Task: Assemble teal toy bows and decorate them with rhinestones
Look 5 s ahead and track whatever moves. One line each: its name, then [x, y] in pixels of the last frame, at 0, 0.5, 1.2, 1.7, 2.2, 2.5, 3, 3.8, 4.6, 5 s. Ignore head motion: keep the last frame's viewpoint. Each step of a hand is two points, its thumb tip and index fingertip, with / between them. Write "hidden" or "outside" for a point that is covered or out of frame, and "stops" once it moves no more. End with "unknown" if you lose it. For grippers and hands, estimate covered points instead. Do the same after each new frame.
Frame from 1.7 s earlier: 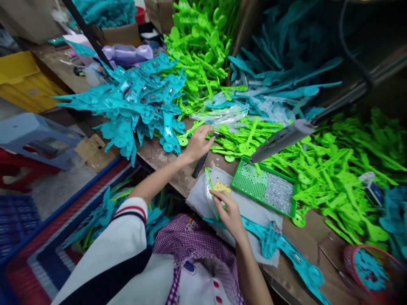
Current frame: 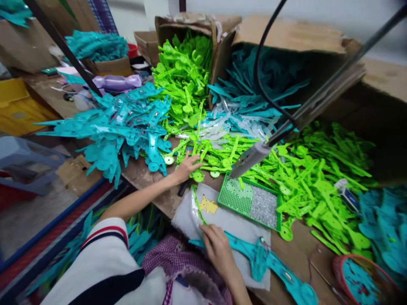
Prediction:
green plastic limb piece: [196, 157] [197, 175] [210, 187] [209, 169] stops
green plastic limb piece: hidden hidden hidden [188, 152] [184, 150] [179, 199] [205, 205] [201, 215] [209, 216] [200, 216]
left hand: [193, 166]/[203, 165] [191, 180]/[202, 178] [190, 166]/[193, 160] [190, 166]/[194, 164] [175, 162]/[177, 159] [162, 195]/[155, 189] [203, 171]/[200, 168] [195, 202]/[198, 195] [185, 203]/[189, 197] [192, 201]/[196, 194]
right hand: [206, 233]/[198, 225] [211, 198]/[206, 184] [205, 205]/[210, 190] [208, 207]/[209, 199] [201, 218]/[195, 205] [208, 218]/[212, 199] [214, 233]/[215, 224] [212, 229]/[212, 225] [220, 230]/[220, 227] [211, 229]/[211, 225]

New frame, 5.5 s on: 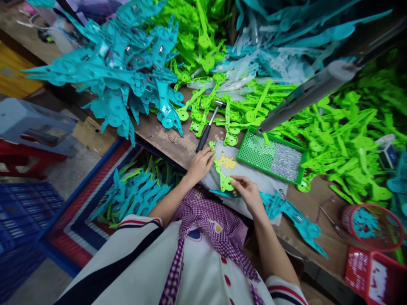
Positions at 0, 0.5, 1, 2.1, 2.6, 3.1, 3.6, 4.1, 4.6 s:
teal toy bow body: [276, 204] [276, 204] [276, 204] [276, 204] [275, 202] [283, 207] [287, 193] [285, 190] [289, 189]
green bow limb with clear blade: [216, 173] [216, 173] [216, 173] [216, 173] [221, 174] [240, 176] [248, 166] [245, 167] [240, 176]
green plastic limb piece: [220, 171] [221, 168] [220, 169] [221, 172] [224, 171] [242, 174] [248, 172] [245, 172] [240, 180]
left hand: [215, 157]/[217, 152] [216, 158]/[218, 152] [216, 159]/[217, 153] [217, 161]/[218, 156] [215, 168]/[221, 160] [225, 165]/[231, 163] [235, 171]/[227, 167] [225, 173]/[221, 171] [216, 178]/[216, 174]
right hand: [231, 179]/[229, 177] [229, 188]/[224, 179] [229, 190]/[222, 181] [230, 198]/[228, 185] [231, 199]/[230, 185] [247, 194]/[249, 178] [263, 181]/[273, 182] [265, 179]/[275, 181] [265, 191]/[270, 185]

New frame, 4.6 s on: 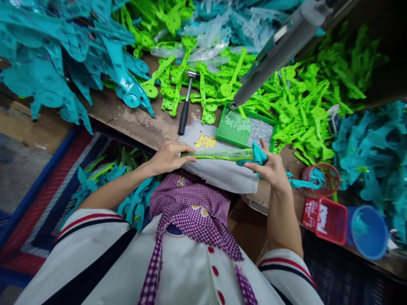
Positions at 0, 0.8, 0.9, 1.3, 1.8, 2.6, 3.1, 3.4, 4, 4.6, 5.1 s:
teal toy bow body: [263, 159] [275, 177] [275, 177] [267, 174] [257, 172] stops
green bow limb with clear blade: [219, 154] [218, 153] [218, 154] [208, 156] [206, 152] stops
green plastic limb piece: [219, 158] [220, 153] [222, 153] [213, 154] [212, 154] [209, 152] [209, 152] [209, 153] stops
grey electric screwdriver: [279, 53] [279, 53] [279, 53] [279, 53] [279, 53] [279, 53] [273, 74] [269, 85] [265, 89] [218, 85] [216, 85]
left hand: [196, 159]/[195, 155] [193, 147]/[197, 144] [194, 140]/[198, 139] [196, 135]/[202, 134] [205, 152]/[207, 144] [205, 145]/[205, 141] stops
right hand: [243, 164]/[247, 159] [239, 167]/[241, 158] [236, 169]/[238, 160] [223, 173]/[223, 168] [216, 178]/[217, 167] [232, 146]/[229, 137] [256, 74]/[249, 77] [261, 80]/[246, 86] [258, 88]/[246, 93] [201, 87]/[196, 93] [198, 91]/[194, 98]

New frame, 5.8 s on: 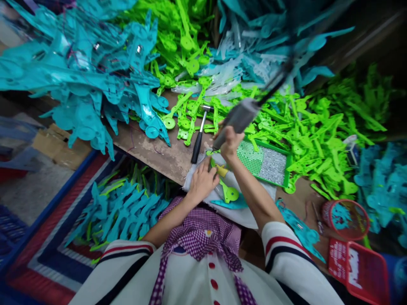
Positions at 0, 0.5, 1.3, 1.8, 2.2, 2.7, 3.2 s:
green plastic limb piece: [223, 184] [222, 182] [222, 182] [224, 184] [225, 190] [223, 182] [220, 174]
grey electric screwdriver: [237, 121] [277, 126] [285, 155] [253, 162] [274, 153] [296, 143] [290, 141]
left hand: [217, 174]/[216, 169] [216, 174]/[216, 168] [211, 182]/[217, 170] [211, 179]/[217, 172] [211, 178]/[216, 173] [228, 186]/[231, 178] [228, 180]/[228, 179]
right hand: [231, 127]/[221, 127] [270, 129]/[257, 124] [278, 164]/[255, 146] [242, 177]/[227, 164] unknown

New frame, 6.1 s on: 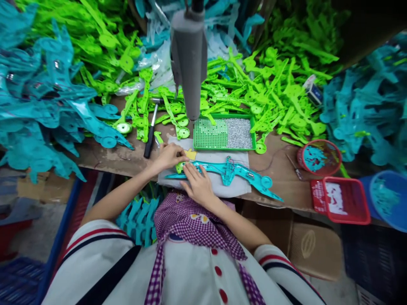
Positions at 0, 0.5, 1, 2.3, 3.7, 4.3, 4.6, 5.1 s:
green plastic limb piece: [173, 159] [168, 150] stops
thin red wire: hidden [279, 160] [275, 158] [195, 177] [213, 176] [214, 173] [211, 172] [228, 152]
green plastic limb piece: hidden hidden hidden hidden hidden [344, 138] [338, 141] [320, 139]
left hand: [189, 156]/[184, 157] [189, 182]/[191, 178] [271, 166]/[275, 162] [158, 176]/[159, 186] [205, 178]/[214, 176] [208, 178]/[213, 175] [199, 176]/[202, 173] [221, 145]/[223, 141]
right hand: [183, 182]/[181, 167] [277, 163]/[275, 157] [283, 152]/[279, 152] [233, 165]/[230, 159] [277, 116]/[271, 123] [282, 148]/[285, 140] [282, 154]/[286, 145] [283, 144]/[287, 137]

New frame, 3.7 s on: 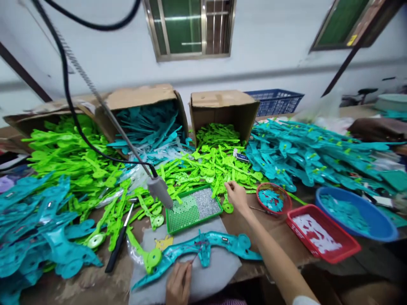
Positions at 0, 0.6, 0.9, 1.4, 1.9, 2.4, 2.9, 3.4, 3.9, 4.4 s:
thin red wire: [193, 258] [193, 253] [188, 254] [191, 224] [196, 248] [202, 249] [203, 253] [204, 251] [206, 252] [213, 245]
green plastic limb piece: hidden [229, 194] [230, 195] [232, 194] [236, 199] stops
green plastic limb piece: hidden hidden hidden hidden [203, 174] [196, 174] [235, 212] [243, 218] [246, 218] [242, 217]
left hand: [186, 265]/[194, 258] [188, 264]/[192, 257] [176, 266]/[180, 259] [183, 220]/[185, 216] [192, 261]/[196, 255] [197, 265]/[202, 255] [198, 267]/[203, 257] [200, 266]/[205, 257] [201, 266]/[205, 259] [207, 266]/[212, 260]
right hand: [220, 180]/[222, 185] [236, 202]/[237, 194] [238, 207]/[240, 197] [239, 197]/[240, 190] [207, 181]/[209, 172] [211, 182]/[217, 186] [240, 221]/[244, 223] [245, 243]/[242, 235] [241, 239]/[241, 228] [232, 251]/[225, 236]

